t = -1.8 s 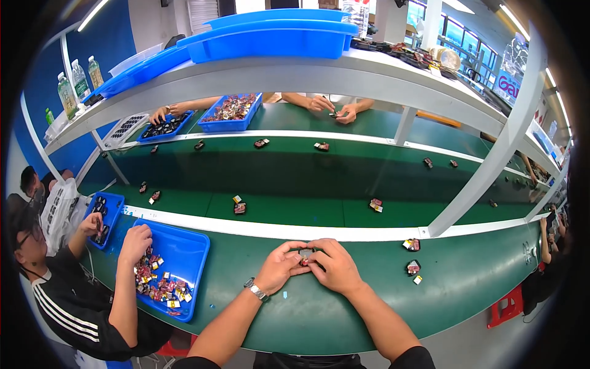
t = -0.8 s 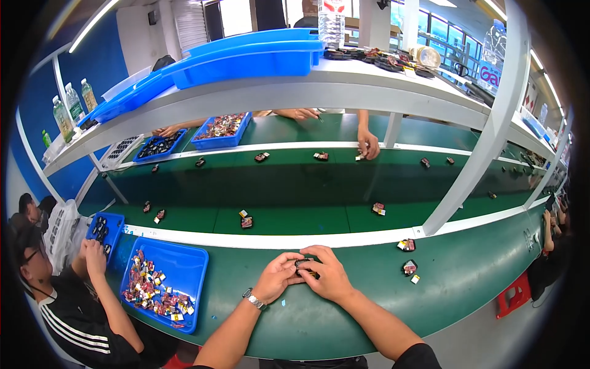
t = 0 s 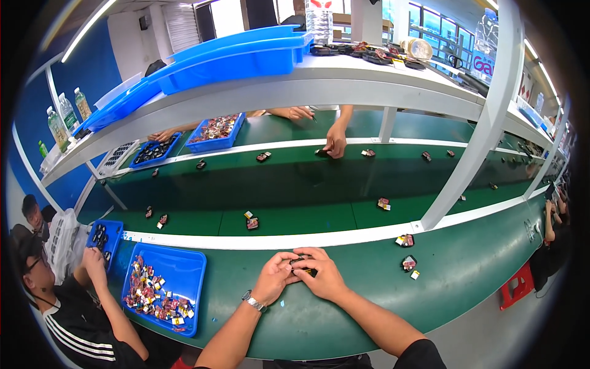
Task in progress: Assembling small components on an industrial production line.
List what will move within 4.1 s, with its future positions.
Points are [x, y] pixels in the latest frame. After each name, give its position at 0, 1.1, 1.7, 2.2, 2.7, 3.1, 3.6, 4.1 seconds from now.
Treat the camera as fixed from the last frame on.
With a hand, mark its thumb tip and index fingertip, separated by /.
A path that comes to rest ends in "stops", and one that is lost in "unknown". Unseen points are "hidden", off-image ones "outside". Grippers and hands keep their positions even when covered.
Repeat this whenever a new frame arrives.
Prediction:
black casing with red circuit board and battery: [300, 265] [295, 263] [297, 267] [297, 267] [298, 261] [329, 215] [344, 209] [344, 209]
black casing with red circuit board and battery: [253, 223] [253, 223] [253, 223] [253, 223] [253, 223] [253, 223] [281, 224] [278, 288]
left hand: [291, 265]/[295, 258] [291, 264]/[295, 254] [293, 264]/[297, 255] [293, 265]/[296, 256] [291, 263]/[294, 253] [286, 257]/[286, 244] [290, 257]/[291, 252] [289, 260]/[303, 265]
right hand: [298, 272]/[294, 266] [300, 269]/[298, 263] [303, 268]/[300, 263] [301, 267]/[299, 263] [298, 269]/[297, 259] [321, 220]/[326, 210] [294, 225]/[308, 210] [306, 282]/[302, 252]

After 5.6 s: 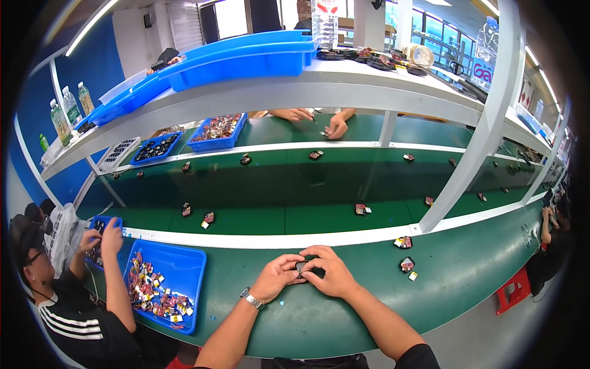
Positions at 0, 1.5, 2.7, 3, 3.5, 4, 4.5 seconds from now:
black casing with red circuit board and battery: [303, 268] [305, 263] [290, 261] [281, 265] [289, 265] [290, 266] [305, 267]

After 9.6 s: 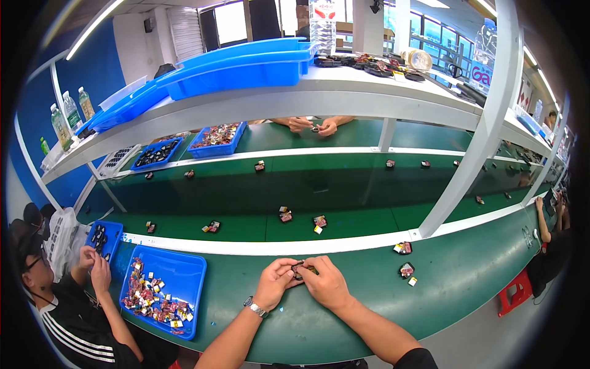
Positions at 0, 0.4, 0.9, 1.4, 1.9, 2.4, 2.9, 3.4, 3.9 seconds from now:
black casing with red circuit board and battery: [298, 271] [302, 269] [310, 266] [365, 220] [369, 225] stops
black casing with red circuit board and battery: [320, 221] [320, 221] [320, 221] [320, 221] [339, 226] [293, 289] [291, 279] stops
left hand: [293, 272]/[296, 263] [291, 272]/[294, 263] [287, 272]/[290, 262] [293, 269]/[295, 256] [293, 269]/[298, 264] [295, 271]/[306, 272] [295, 274]/[301, 262] stops
right hand: [306, 275]/[300, 269] [302, 273]/[300, 270] [297, 279]/[298, 268] [356, 220]/[362, 212] [335, 227]/[350, 217] [312, 286]/[305, 267] [309, 279]/[306, 272] stops

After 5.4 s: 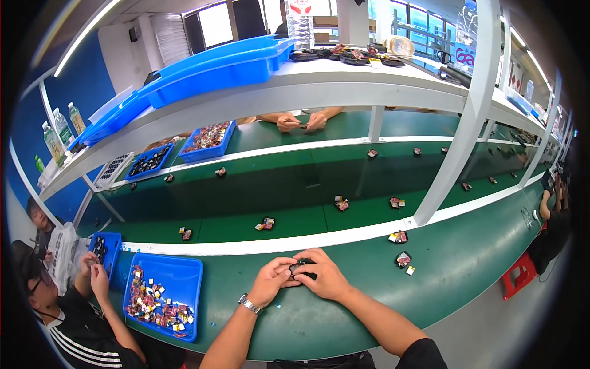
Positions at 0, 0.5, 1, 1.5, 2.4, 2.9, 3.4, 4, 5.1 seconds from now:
black casing with red circuit board and battery: [299, 269] [298, 268] [303, 264] [283, 268] [284, 270] [288, 271] [295, 267] [342, 215] [352, 221]
right hand: [298, 277]/[295, 271] [295, 279]/[291, 272] [297, 278]/[293, 270] [300, 273]/[297, 266] [302, 273]/[298, 268] [302, 273]/[296, 268] [294, 277]/[292, 267] [349, 211]/[356, 207] [317, 267]/[319, 250]

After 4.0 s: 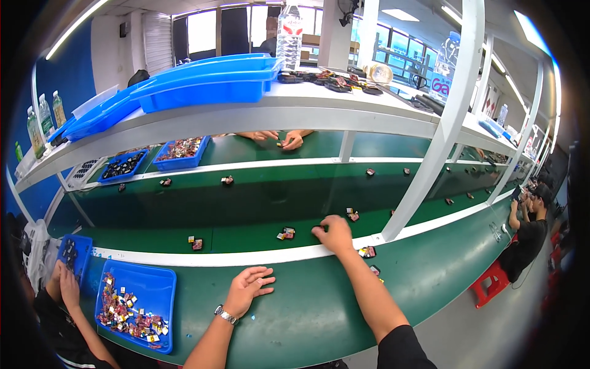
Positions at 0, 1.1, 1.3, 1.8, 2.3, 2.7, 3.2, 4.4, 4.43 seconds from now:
black casing with red circuit board and battery: [323, 229] [338, 234] stops
black casing with red circuit board and battery: [289, 233] [289, 233] [309, 233] [274, 284] [265, 287] [259, 281] [267, 279] [280, 277] [279, 278]
left hand: [265, 278]/[269, 267] [261, 273]/[267, 270] [262, 273]/[267, 269] [264, 272]/[275, 271] [268, 281]/[271, 266] [270, 283]/[272, 268] [272, 288]/[276, 271] [268, 282]/[273, 273] [268, 282]/[273, 273]
right hand: [325, 226]/[332, 222] [294, 279]/[296, 263] [301, 232]/[319, 226] [288, 280]/[290, 264] [279, 288]/[277, 276] [282, 285]/[278, 278] [280, 284]/[280, 280] [273, 287]/[270, 280] [272, 287]/[269, 280]

